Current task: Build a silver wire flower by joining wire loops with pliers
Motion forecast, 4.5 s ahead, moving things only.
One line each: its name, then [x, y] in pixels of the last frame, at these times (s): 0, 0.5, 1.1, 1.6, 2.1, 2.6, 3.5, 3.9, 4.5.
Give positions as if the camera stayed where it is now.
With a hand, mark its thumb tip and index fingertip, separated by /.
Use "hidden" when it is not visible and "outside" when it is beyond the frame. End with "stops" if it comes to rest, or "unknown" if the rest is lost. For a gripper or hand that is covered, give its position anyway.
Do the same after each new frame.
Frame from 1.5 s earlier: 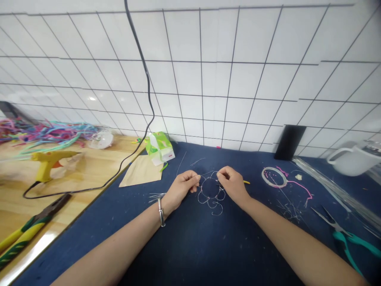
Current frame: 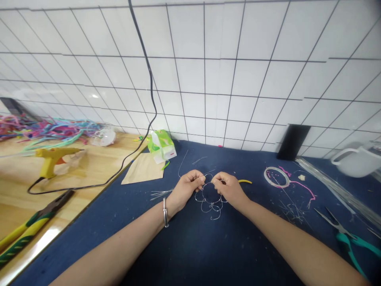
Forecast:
silver wire flower: [211, 194] [215, 183] [212, 190] [212, 195] [213, 196] [214, 188] [204, 192] [203, 194] [207, 199]
right hand: [216, 180]/[214, 184] [223, 172]/[221, 176] [215, 179]/[215, 165] [216, 178]/[212, 184] [215, 180]/[213, 185] [220, 175]/[217, 179] [218, 183]/[217, 186] [216, 187]/[216, 190] [215, 181]/[215, 185]

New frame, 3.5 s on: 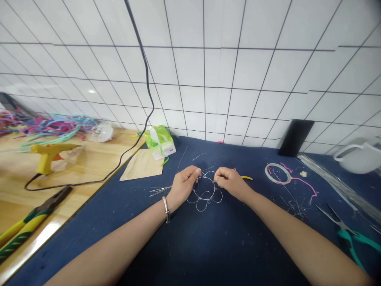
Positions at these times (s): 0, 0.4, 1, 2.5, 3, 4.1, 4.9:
silver wire flower: [204, 189] [203, 191] [207, 196] [211, 195] [210, 199] [206, 191] [210, 176]
left hand: [200, 170]/[201, 177] [199, 170]/[200, 176] [209, 179]/[208, 184] [208, 180]/[209, 185] [210, 184]/[208, 190] [204, 174]/[203, 181] [193, 164]/[203, 169]
right hand: [218, 179]/[217, 182] [216, 184]/[216, 186] [215, 178]/[215, 182] [218, 175]/[217, 180] [216, 177]/[216, 182] [213, 180]/[212, 179] [221, 170]/[221, 171]

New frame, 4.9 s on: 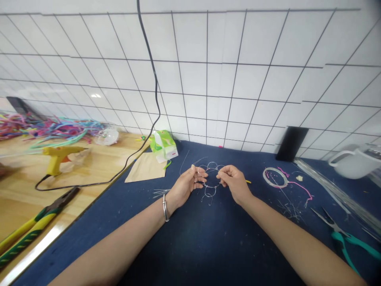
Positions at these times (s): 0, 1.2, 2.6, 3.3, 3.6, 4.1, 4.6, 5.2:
silver wire flower: [211, 179] [221, 168] [220, 186] [219, 189] stops
left hand: [195, 167]/[204, 172] [201, 163]/[211, 166] [215, 178]/[215, 176] [215, 176]/[216, 181] [213, 179]/[213, 181] [213, 186]/[212, 186] [215, 184]/[215, 186] [215, 183]/[214, 183]
right hand: [221, 174]/[221, 174] [231, 167]/[228, 170] [224, 171]/[221, 172] [223, 172]/[220, 173] [222, 173]/[219, 174] [221, 174]/[217, 176] [222, 172]/[217, 177] [221, 177]/[217, 178]

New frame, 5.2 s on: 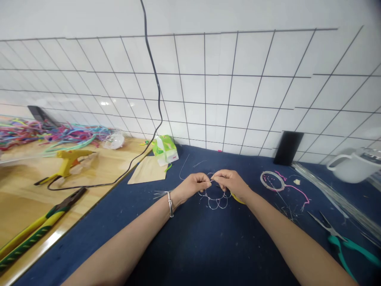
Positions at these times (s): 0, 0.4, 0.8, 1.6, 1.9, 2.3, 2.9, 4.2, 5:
silver wire flower: [215, 192] [214, 190] [210, 183] [211, 183] [207, 176] [206, 173] [206, 173] [210, 169] [210, 175]
left hand: [211, 184]/[210, 184] [210, 181]/[209, 182] [207, 176]/[206, 178] [206, 175]/[204, 178] [201, 171]/[200, 173] [206, 175]/[205, 165] [204, 174]/[204, 166] [206, 175]/[207, 175] [204, 172]/[207, 176]
right hand: [216, 178]/[213, 179] [218, 175]/[217, 179] [220, 173]/[217, 179] [219, 174]/[220, 178] [220, 174]/[219, 177] [215, 179]/[213, 179] [215, 179]/[214, 180] [220, 175]/[220, 172] [220, 174]/[219, 178]

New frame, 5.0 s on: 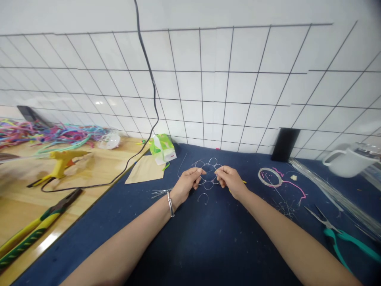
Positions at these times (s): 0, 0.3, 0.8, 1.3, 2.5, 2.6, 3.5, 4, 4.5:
silver wire flower: [208, 173] [207, 174] [214, 169] [221, 166] [221, 166] [221, 166] [219, 164] [218, 163] [214, 167]
left hand: [202, 170]/[205, 174] [200, 169]/[204, 174] [197, 169]/[198, 167] [185, 160]/[185, 157] [150, 148]/[152, 146] [155, 150]/[156, 148] [192, 171]/[193, 171] [210, 154]/[212, 156] [209, 158]/[212, 161]
right hand: [218, 172]/[217, 175] [216, 173]/[216, 177] [224, 164]/[223, 169] [235, 160]/[232, 157] [235, 157]/[232, 152] [241, 158]/[238, 155] unknown

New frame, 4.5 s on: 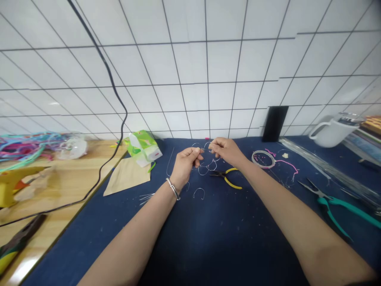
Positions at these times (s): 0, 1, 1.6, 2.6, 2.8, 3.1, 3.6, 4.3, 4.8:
silver wire flower: [207, 158] [204, 162] [201, 160] [200, 160] [199, 158] [202, 152] [203, 149] [197, 151] [197, 150]
left hand: [200, 149]/[203, 152] [197, 147]/[199, 150] [199, 150]/[198, 153] [197, 151]/[197, 154] [194, 148]/[196, 151] [186, 143]/[191, 142] [200, 153]/[202, 155] [189, 149]/[193, 153] [185, 149]/[192, 152]
right hand: [212, 145]/[212, 149] [208, 150]/[209, 155] [206, 150]/[206, 156] [207, 150]/[205, 156] [206, 150]/[205, 155] [210, 147]/[209, 152] [214, 147]/[211, 150] [206, 158]/[203, 154] [209, 152]/[206, 157]

